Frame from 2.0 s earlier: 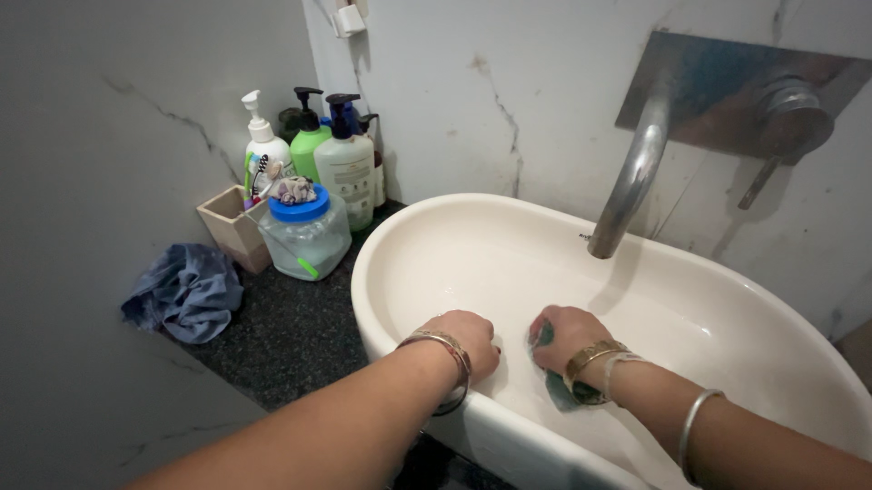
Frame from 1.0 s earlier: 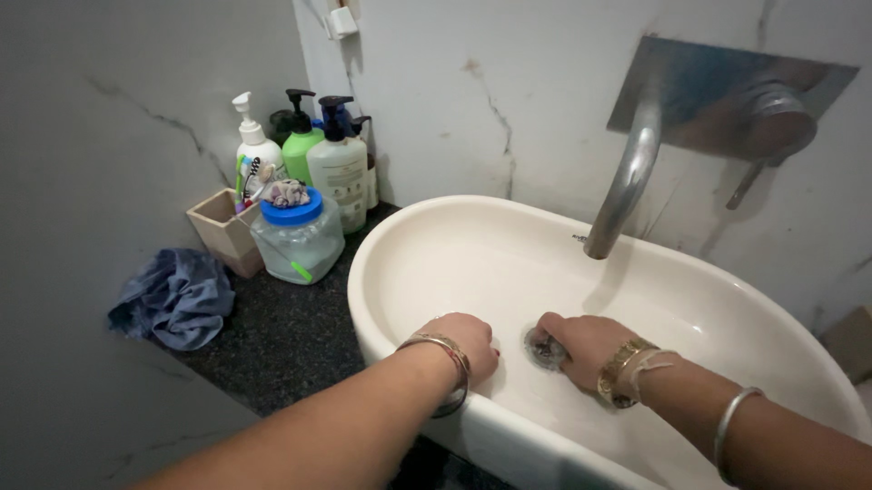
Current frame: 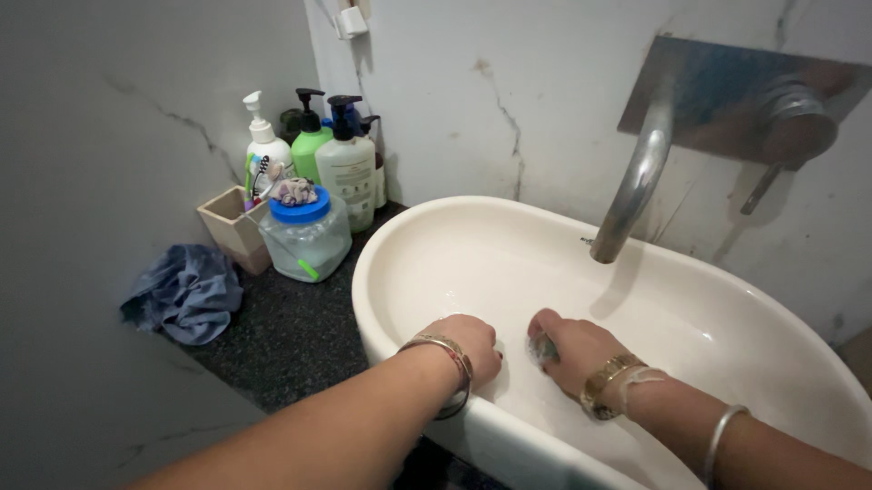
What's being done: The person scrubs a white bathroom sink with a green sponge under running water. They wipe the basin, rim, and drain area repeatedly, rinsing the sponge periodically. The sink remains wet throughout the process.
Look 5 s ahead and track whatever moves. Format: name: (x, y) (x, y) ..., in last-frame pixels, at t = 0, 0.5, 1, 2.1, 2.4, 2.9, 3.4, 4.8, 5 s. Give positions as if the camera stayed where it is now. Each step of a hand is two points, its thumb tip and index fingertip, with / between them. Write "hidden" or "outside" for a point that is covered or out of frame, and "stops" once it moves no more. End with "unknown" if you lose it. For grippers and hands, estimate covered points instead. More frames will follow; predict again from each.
green scouring sponge: (548, 350) (566, 314) (607, 336) (667, 344) (636, 362) (641, 342) (619, 293) (554, 236) (514, 228)
left hand: (494, 356)/(482, 352) (494, 355)/(484, 350) (494, 353)/(482, 349) (498, 354)/(483, 351) (505, 355)/(487, 352) (504, 348)/(491, 347) (490, 322)/(482, 311) (432, 277)/(442, 252) (427, 269)/(437, 241)
right hand: (548, 363)/(537, 337) (565, 323)/(564, 299) (608, 325)/(593, 317) (669, 356)/(637, 335) (623, 426)/(613, 362) (625, 402)/(617, 343) (536, 317)/(591, 286) (493, 246)/(561, 226) (478, 256)/(532, 215)

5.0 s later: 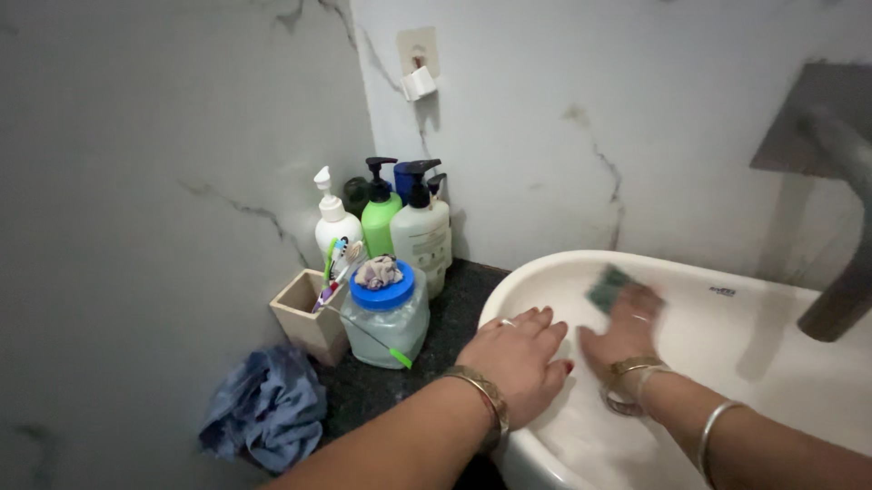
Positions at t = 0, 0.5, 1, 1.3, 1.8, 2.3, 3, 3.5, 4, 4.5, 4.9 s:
green scouring sponge: (616, 291) (577, 296) (539, 300) (545, 294) (556, 284) (567, 275) (598, 283) hidden hidden hidden outside
left hand: (564, 366)/(559, 326) (560, 349)/(541, 277) (568, 353)/(554, 292) (575, 350)/(558, 287) (549, 313)/(511, 263) (549, 315)/(515, 266) (554, 312)/(519, 265) (542, 310)/(506, 264) (680, 422)/(626, 357) outside/(814, 463) outside/(826, 482)
right hand: (577, 325)/(635, 276) (516, 339)/(527, 297) (528, 353)/(521, 308) (522, 356)/(518, 322) (504, 343)/(493, 329) (527, 270)/(591, 280) (572, 316)/(593, 288) (512, 360)/(493, 367) outside outside outside

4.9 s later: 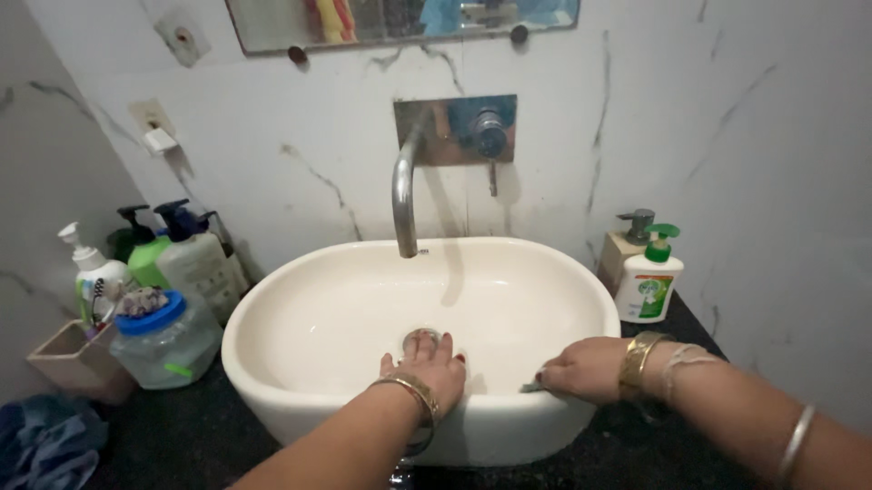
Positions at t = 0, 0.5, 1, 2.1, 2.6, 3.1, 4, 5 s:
green scouring sponge: (535, 387) (537, 385) (555, 369) (604, 308) (585, 299) (583, 291) (574, 277) (554, 273)
left hand: (456, 357)/(445, 334) (465, 383)/(472, 369) (473, 390)/(480, 378) (587, 307)/(595, 318) (590, 294)/(594, 315) (600, 284)/(630, 291) (589, 275)/(601, 286) (518, 295)/(512, 303)
right hand: (547, 374)/(547, 386) (538, 377)/(555, 401) (563, 383)/(585, 392) (610, 323)/(601, 278) (625, 350)/(596, 271) (630, 336)/(605, 291) (640, 333)/(605, 278) (556, 319)/(550, 280)

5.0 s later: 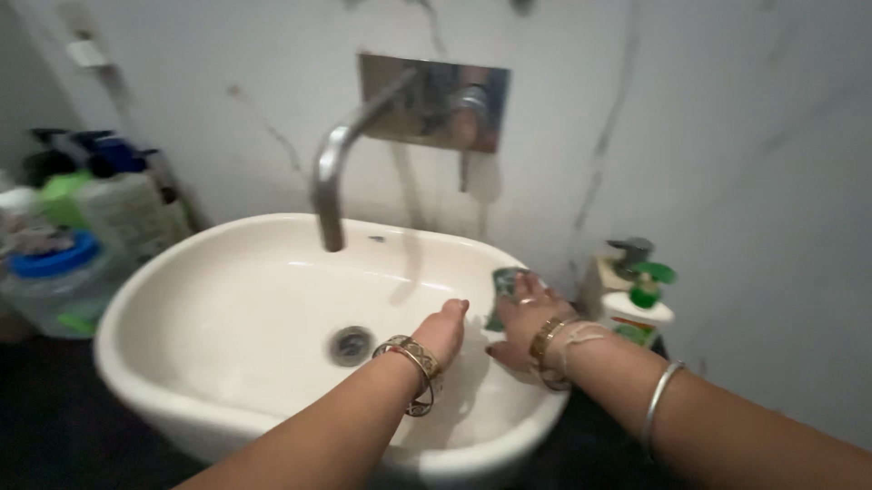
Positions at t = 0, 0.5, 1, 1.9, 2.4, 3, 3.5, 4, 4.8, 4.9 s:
green scouring sponge: (505, 294) (473, 256) (489, 270) (470, 262) (430, 237) (287, 225) (334, 228) (332, 227) (170, 255) (156, 262)
left hand: (465, 307)/(462, 312) (327, 278)/(337, 261) (297, 288)/(299, 257) (274, 297)/(274, 263) (257, 279)/(256, 247) (178, 274)/(199, 243) (155, 274)/(176, 232) (156, 271)/(175, 222) (107, 248)/(126, 228) (93, 256)/(115, 232)
right hand: (493, 352)/(502, 299) (436, 306)/(479, 242) (455, 308)/(505, 251) (445, 301)/(480, 241) (395, 281)/(433, 221) (267, 266)/(289, 204) (325, 257)/(339, 206) (319, 258)/(335, 211) (170, 302)/(167, 261) (159, 303)/(150, 268)

